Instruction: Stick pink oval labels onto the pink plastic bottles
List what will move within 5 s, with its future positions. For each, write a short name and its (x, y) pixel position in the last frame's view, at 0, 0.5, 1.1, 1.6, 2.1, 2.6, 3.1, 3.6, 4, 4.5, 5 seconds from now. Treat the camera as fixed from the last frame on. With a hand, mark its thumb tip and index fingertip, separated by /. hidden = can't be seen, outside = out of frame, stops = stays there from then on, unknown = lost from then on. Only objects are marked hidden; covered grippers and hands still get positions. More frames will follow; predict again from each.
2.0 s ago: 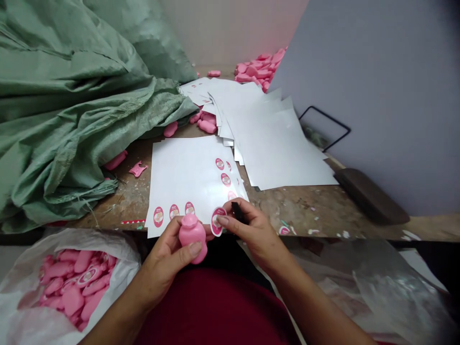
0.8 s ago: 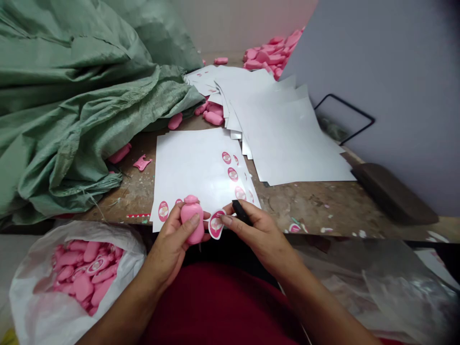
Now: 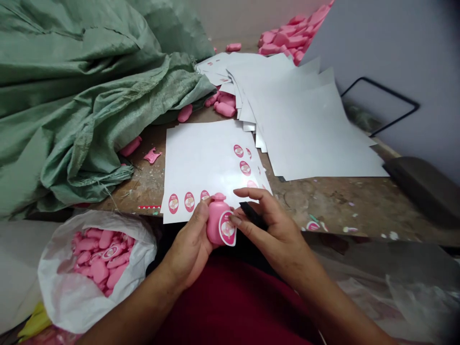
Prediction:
pink plastic bottle: (131, 146) (131, 146) (131, 146) (131, 146) (131, 146) (131, 146) (131, 146) (154, 155) (178, 165) (193, 174) (195, 173)
pink oval label: (228, 228) (225, 225) (224, 224) (225, 224) (223, 226) (218, 230) hidden hidden hidden hidden hidden
black tweezers: (252, 215) (248, 213) (247, 212) (242, 215) (250, 202) (247, 207) (256, 192) (245, 199) (240, 192) (229, 192) (229, 192)
left hand: (204, 199)/(222, 197) (206, 198)/(225, 195) (209, 201)/(224, 195) (224, 213)/(222, 196) (241, 240)/(229, 201) (216, 210)/(226, 204) (112, 217)/(111, 200) (143, 143)/(145, 142) (185, 165)/(183, 159) (200, 171)/(198, 166) (202, 172)/(201, 168)
right hand: (233, 216)/(233, 196) (229, 213)/(232, 198) (228, 213)/(231, 198) (232, 212)/(225, 202) (228, 205)/(228, 202) (226, 208)/(223, 204) (237, 190)/(236, 186) (232, 198)/(229, 194) (233, 190)/(231, 192) (223, 187)/(224, 192) (222, 188)/(223, 193)

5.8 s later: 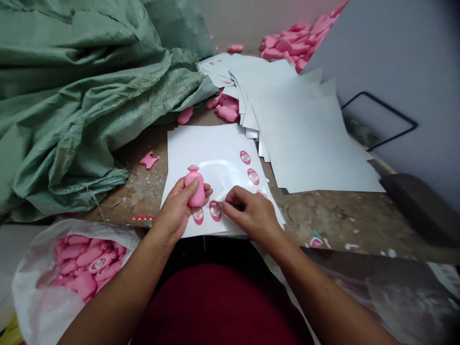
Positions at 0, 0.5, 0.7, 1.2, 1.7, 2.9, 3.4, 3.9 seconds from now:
pink plastic bottle: (194, 187) (213, 212) (213, 215) (214, 215) (215, 217) hidden hidden hidden
pink oval label: (215, 211) (220, 220) (218, 222) (216, 221) (216, 221) hidden hidden hidden
left hand: (199, 178)/(200, 176) (200, 189)/(218, 188) (197, 190)/(221, 191) (210, 198)/(220, 193) (234, 235)/(221, 193) unknown
right hand: (221, 201)/(230, 207) (226, 208)/(227, 211) (225, 209)/(228, 215) (221, 208)/(226, 214) (220, 211)/(224, 196) unknown

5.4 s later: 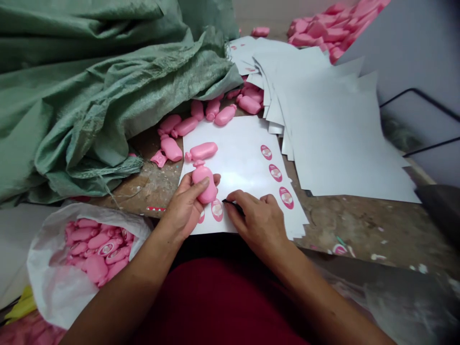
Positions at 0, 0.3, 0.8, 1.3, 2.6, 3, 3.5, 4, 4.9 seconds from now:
pink plastic bottle: (204, 183) (205, 184) (204, 182) (204, 181) (201, 182) (202, 181) (234, 215) stops
pink oval label: (217, 210) (217, 210) (217, 210) (217, 210) (217, 210) (233, 209) (238, 223) stops
black tweezers: (236, 206) (234, 205) (234, 206) (253, 204) (233, 205) (261, 200) (272, 213) (270, 213) (281, 206)
left hand: (208, 179)/(205, 172) (209, 180)/(208, 174) (207, 177)/(205, 172) (210, 177)/(205, 172) (205, 176)/(202, 170) (207, 177)/(203, 170) (220, 190)/(242, 189) (218, 194)/(241, 192) (258, 247)/(238, 197)
right hand: (229, 200)/(229, 203) (226, 200)/(227, 203) (224, 201)/(228, 205) (234, 200)/(239, 204) (222, 201)/(227, 203) (240, 199)/(251, 207) (246, 211)/(249, 216) (245, 210)/(249, 217) (256, 205)/(258, 207)

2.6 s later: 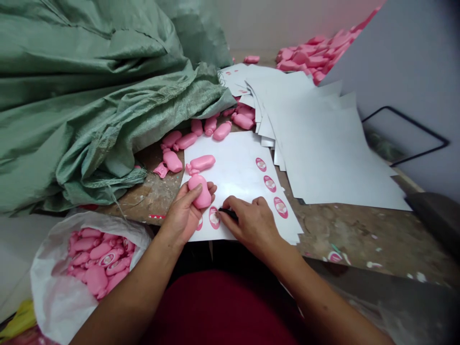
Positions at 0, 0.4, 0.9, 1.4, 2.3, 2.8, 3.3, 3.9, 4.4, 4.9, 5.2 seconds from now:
pink plastic bottle: (199, 191) (200, 190) (228, 220) (227, 222) (227, 223) (124, 255) hidden hidden hidden hidden hidden
pink plastic bottle: (172, 161) (172, 161) (172, 161) (172, 161) (172, 161) (172, 161) (174, 159) (196, 182) (193, 184) stops
pink oval label: (214, 218) (228, 215) (234, 229) (233, 228) (232, 229) (127, 261) hidden hidden hidden hidden hidden
black tweezers: (229, 213) (252, 207) (261, 218) (260, 218) (269, 211) (268, 206) (236, 215) (222, 213) (218, 212) (222, 212) (217, 212)
left hand: (203, 185)/(201, 179) (205, 186)/(201, 180) (214, 197)/(234, 196) (213, 201)/(233, 199) (248, 248)/(232, 204) (136, 265)/(137, 226) (179, 159)/(178, 152) (202, 190)/(201, 177) (199, 183)/(199, 172) (197, 182)/(197, 173) (195, 180)/(197, 177)
right hand: (219, 209)/(224, 211) (233, 206)/(244, 213) (238, 216)/(241, 222) (237, 215)/(242, 222) (246, 210)/(249, 213) (247, 203)/(253, 200) (228, 213)/(225, 213) (215, 210)/(215, 212) (214, 206)/(215, 212) (216, 208)/(216, 211) (208, 209)/(216, 214)

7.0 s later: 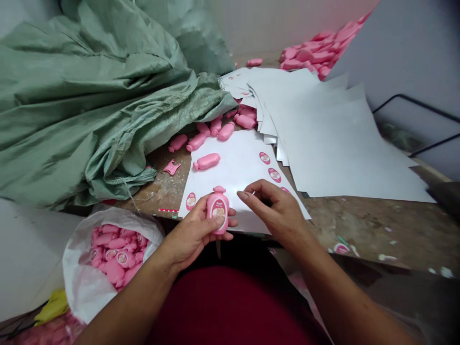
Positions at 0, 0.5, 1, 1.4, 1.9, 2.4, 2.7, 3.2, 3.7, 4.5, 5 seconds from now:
pink plastic bottle: (217, 211) (124, 244) hidden hidden hidden hidden hidden hidden hidden hidden hidden
pink plastic bottle: (207, 162) (207, 162) (207, 162) (209, 160) (207, 166) (235, 196) (254, 199) (249, 190) (253, 183) stops
pink oval label: (218, 214) (124, 250) hidden hidden hidden hidden hidden hidden hidden hidden hidden
black tweezers: (262, 198) (283, 209) (308, 221) (330, 232) (309, 184) (307, 206) (292, 205) (296, 207) (291, 206) (297, 204) (290, 205)
white label backing sheet: (237, 178) (237, 178) (237, 178) (237, 178) (235, 181) (232, 176) (224, 177) stops
left hand: (230, 216)/(225, 195) (136, 258)/(125, 228) (102, 247)/(88, 226) (206, 168)/(210, 157) (216, 168)/(213, 162) (251, 192)/(231, 176) (276, 185)/(263, 181) (267, 183)/(259, 179) (271, 177)/(267, 176) (268, 176)/(264, 174) (269, 177)/(267, 177)
right hand: (237, 194)/(243, 202) (272, 223)/(277, 228) (300, 240)/(295, 237) (324, 234)/(313, 228) (304, 184)/(299, 187) (300, 209)/(294, 209) (296, 204)/(288, 207) (288, 202)/(283, 203) (285, 200)/(281, 205) stops

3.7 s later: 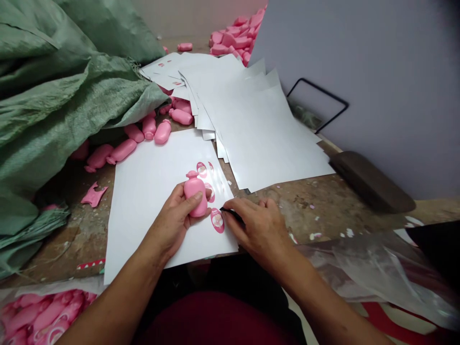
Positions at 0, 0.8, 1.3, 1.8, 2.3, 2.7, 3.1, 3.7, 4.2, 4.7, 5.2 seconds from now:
pink plastic bottle: (195, 195) (195, 194) (196, 194) (195, 195) (197, 194) (196, 195) (196, 195) (196, 195) (195, 195) (188, 223) (181, 228)
pink oval label: (217, 220) (217, 220) (217, 220) (217, 220) (217, 220) (217, 220) (217, 220) (217, 221) (219, 217) (211, 245) (206, 249)
black tweezers: (233, 214) (237, 210) (232, 212) (234, 211) (231, 210) (236, 210) (231, 211) (229, 210) (247, 203) (239, 228) (240, 243)
left hand: (204, 191)/(203, 187) (202, 190)/(201, 184) (203, 191)/(204, 188) (202, 191)/(202, 187) (202, 192)/(204, 187) (201, 190)/(202, 186) (202, 191)/(202, 187) (202, 191)/(203, 186) (201, 191)/(201, 185) (216, 237)/(198, 204) (209, 241)/(190, 209)
right hand: (226, 209)/(225, 213) (227, 206)/(223, 210) (225, 208)/(224, 213) (227, 207)/(225, 211) (222, 207)/(220, 208) (228, 208)/(224, 208) (221, 208)/(225, 209) (218, 208)/(224, 209) (230, 204)/(240, 211) (221, 226)/(231, 231) (211, 248)/(219, 248)

